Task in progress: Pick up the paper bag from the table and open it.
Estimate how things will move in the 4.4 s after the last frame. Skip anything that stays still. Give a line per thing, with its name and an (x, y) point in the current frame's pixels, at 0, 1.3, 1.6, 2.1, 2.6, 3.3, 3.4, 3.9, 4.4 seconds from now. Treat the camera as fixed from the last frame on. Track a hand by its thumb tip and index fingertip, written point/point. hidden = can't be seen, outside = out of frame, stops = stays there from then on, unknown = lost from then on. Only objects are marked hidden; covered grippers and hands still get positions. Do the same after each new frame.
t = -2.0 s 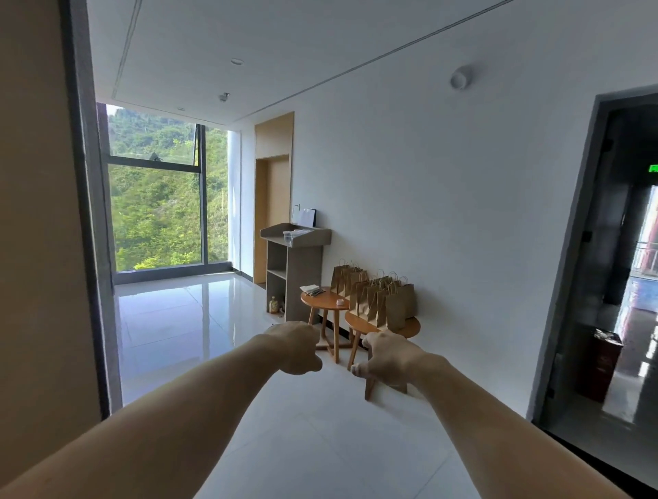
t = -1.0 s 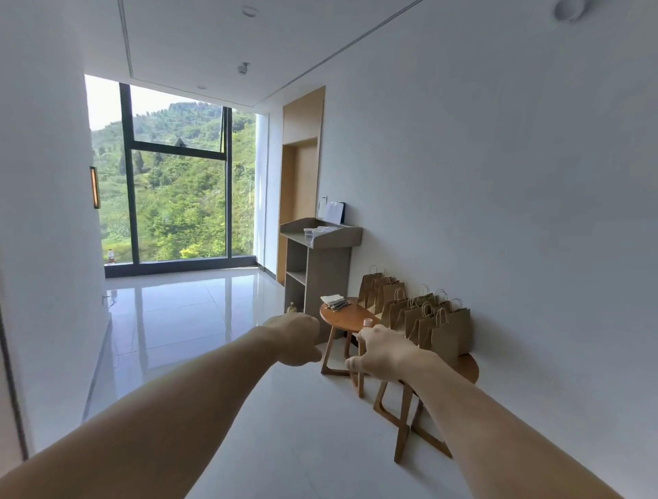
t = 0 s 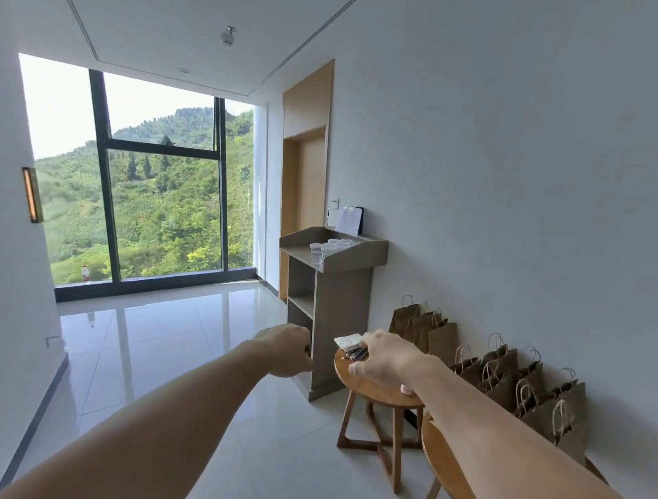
brown paper bag: (442, 343) (442, 343) (442, 343) (442, 343) (442, 343) (432, 327) (425, 322) (389, 331) (385, 337)
left hand: (313, 357)/(308, 348) (342, 273)/(343, 270) (362, 276)/(366, 272) (393, 292)/(397, 294) (416, 311)/(422, 313) (421, 305)/(418, 310) (417, 301)/(410, 306) (386, 318)/(381, 320) (377, 330)/(375, 332)
right hand: (347, 366)/(358, 343) (352, 276)/(360, 274) (368, 279)/(377, 278) (398, 297)/(407, 304) (434, 320)/(434, 327) (433, 311)/(430, 309) (426, 307)/(423, 305) (391, 321)/(389, 319) (391, 332)/(392, 333)

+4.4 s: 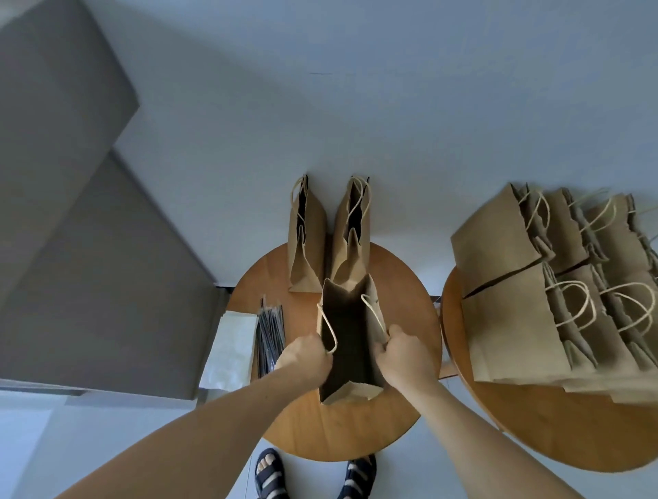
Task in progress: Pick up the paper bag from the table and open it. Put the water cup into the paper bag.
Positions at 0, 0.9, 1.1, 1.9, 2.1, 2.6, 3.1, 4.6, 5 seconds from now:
brown paper bag: (350, 344) (344, 363) stops
clear lidded water cup: outside outside outside outside outside outside outside (355, 270) (345, 280)
left hand: (325, 348)/(322, 351) (296, 343)/(292, 308) (277, 281)/(269, 246) outside outside outside outside (324, 364)/(316, 323) (334, 347)/(330, 361)
right hand: (373, 339)/(382, 342) (372, 337)/(371, 304) (348, 285)/(346, 255) outside outside outside outside (345, 274)/(355, 218) (335, 288)/(348, 236)

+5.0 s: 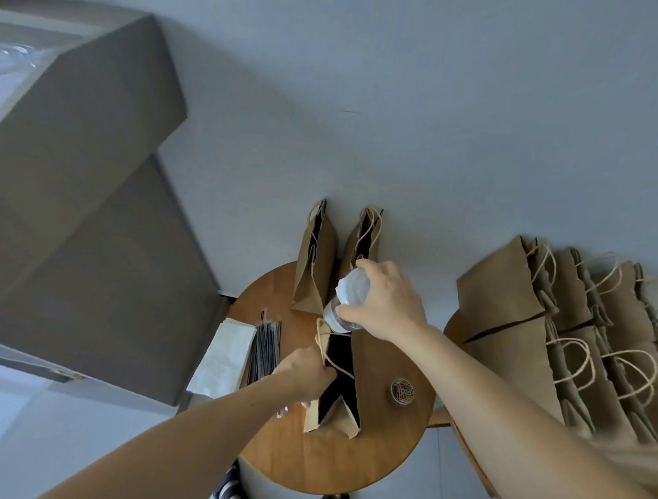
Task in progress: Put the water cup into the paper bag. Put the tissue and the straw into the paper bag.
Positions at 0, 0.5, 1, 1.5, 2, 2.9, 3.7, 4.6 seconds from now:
brown paper bag: (335, 387) (343, 396) (347, 388) (342, 374) (345, 375) (335, 378) stops
clear lidded water cup: (349, 301) (349, 337) (348, 371) (327, 381) (327, 381) (328, 380) hidden hidden
left hand: (328, 368)/(321, 382) (312, 362)/(311, 379) (312, 364)/(314, 376) (307, 369)/(312, 369) (304, 372)/(310, 373) (246, 324)/(249, 308) (209, 344)/(212, 337) (225, 342)/(225, 344)
right hand: (338, 308)/(357, 260) (353, 367)/(325, 314) (343, 391)/(333, 338) (329, 391)/(328, 357) (324, 395)/(321, 357) (284, 292)/(287, 291) (237, 352)/(245, 362) (263, 341)/(263, 345)

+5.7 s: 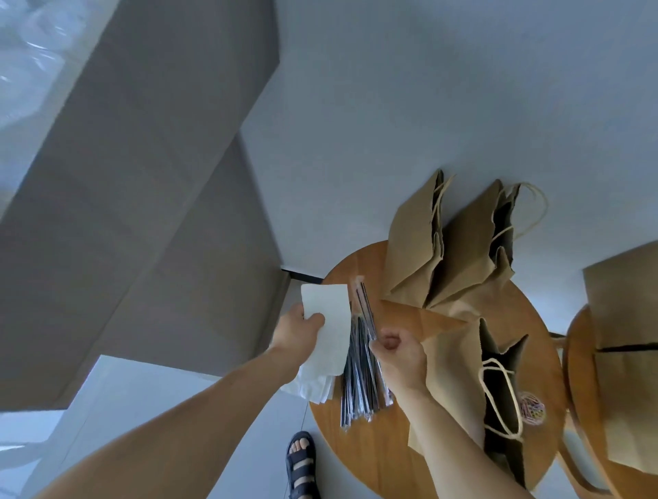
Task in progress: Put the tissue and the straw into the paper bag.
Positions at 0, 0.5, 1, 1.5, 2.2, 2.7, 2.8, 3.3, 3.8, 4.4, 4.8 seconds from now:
brown paper bag: (473, 396) (473, 396) (473, 396) (473, 396) (466, 414) (479, 420) (478, 419) (472, 404) (469, 412) (469, 405) (473, 394)
white tissue: (326, 329) (327, 329) (387, 277) (505, 286) (494, 304) (459, 371) (454, 377) (452, 404) (453, 402) (453, 402) hidden
wrapped black straw: (371, 334) (368, 329) (392, 302) (532, 298) (505, 308) (461, 373) (454, 377) (461, 399) (473, 405) (493, 415) hidden
left hand: (315, 314)/(317, 309) (318, 315)/(321, 310) (395, 282)/(395, 274) (535, 275)/(532, 268) (476, 419)/(451, 418) (451, 414)/(455, 420) (448, 415)/(450, 425) (443, 409)/(443, 424) (461, 412)/(448, 375) (469, 401)/(473, 412) (542, 459)/(496, 414)
right hand: (371, 341)/(378, 334) (361, 339)/(368, 335) (379, 309)/(395, 308) (511, 297)/(525, 288) (500, 317)/(506, 314) (476, 401)/(471, 392) (475, 409)/(467, 400) (467, 397)/(467, 400) (482, 397)/(484, 370) (512, 392)/(503, 345) (511, 385)/(505, 340)

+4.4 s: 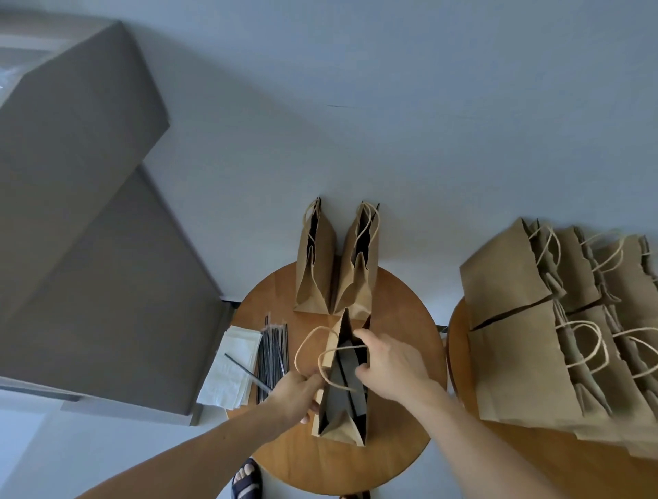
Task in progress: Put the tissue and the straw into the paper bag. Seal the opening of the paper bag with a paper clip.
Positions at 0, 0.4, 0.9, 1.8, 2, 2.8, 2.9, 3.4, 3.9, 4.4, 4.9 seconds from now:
brown paper bag: (344, 383) (349, 374) (357, 372) (368, 346) (369, 347) (368, 347) (368, 347) (358, 350) stops
red paper clip: hidden hidden hidden hidden hidden (419, 373) (415, 363) (358, 318) (359, 316) (358, 321) (359, 324)
left hand: (325, 372)/(332, 382) (372, 405)/(351, 381) (339, 343)/(335, 354) (350, 324)/(355, 325) (347, 325)/(349, 328) (350, 327)/(356, 329) (351, 327)/(356, 329) (350, 321)/(347, 330) (350, 319)/(354, 319) stops
right hand: (356, 360)/(353, 326) (360, 356)/(359, 323) (381, 337)/(371, 317) (421, 379)/(424, 393) (413, 378)/(418, 386) (416, 375)/(418, 369) (412, 370)/(412, 360) (362, 317)/(355, 310) (362, 316)/(357, 310) (358, 320)/(357, 314) (357, 323)/(357, 316)

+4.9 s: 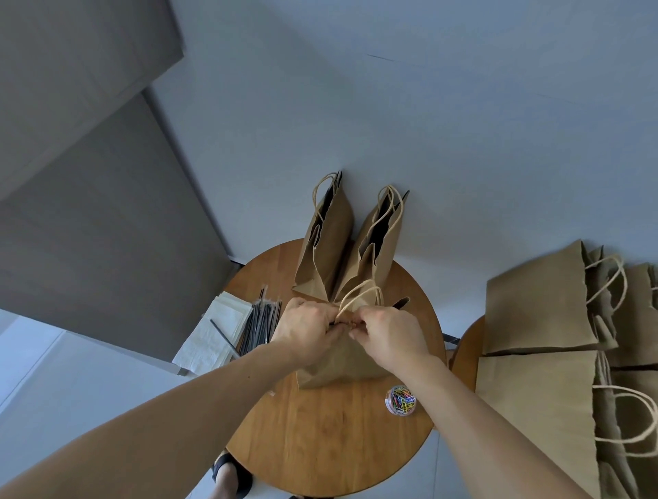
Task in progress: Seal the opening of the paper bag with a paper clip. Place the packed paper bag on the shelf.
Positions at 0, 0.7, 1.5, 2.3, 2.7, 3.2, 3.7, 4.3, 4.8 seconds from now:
brown paper bag: (343, 354) (349, 351) (279, 325) hidden hidden hidden outside outside outside
red paper clip: (351, 325) (348, 328) (274, 242) hidden hidden hidden outside outside outside
left hand: (344, 318)/(350, 321) (295, 345)/(300, 344) (174, 285)/(183, 289) unknown
right hand: (348, 324)/(350, 315) (393, 331)/(391, 320) (369, 260)/(374, 269) unknown

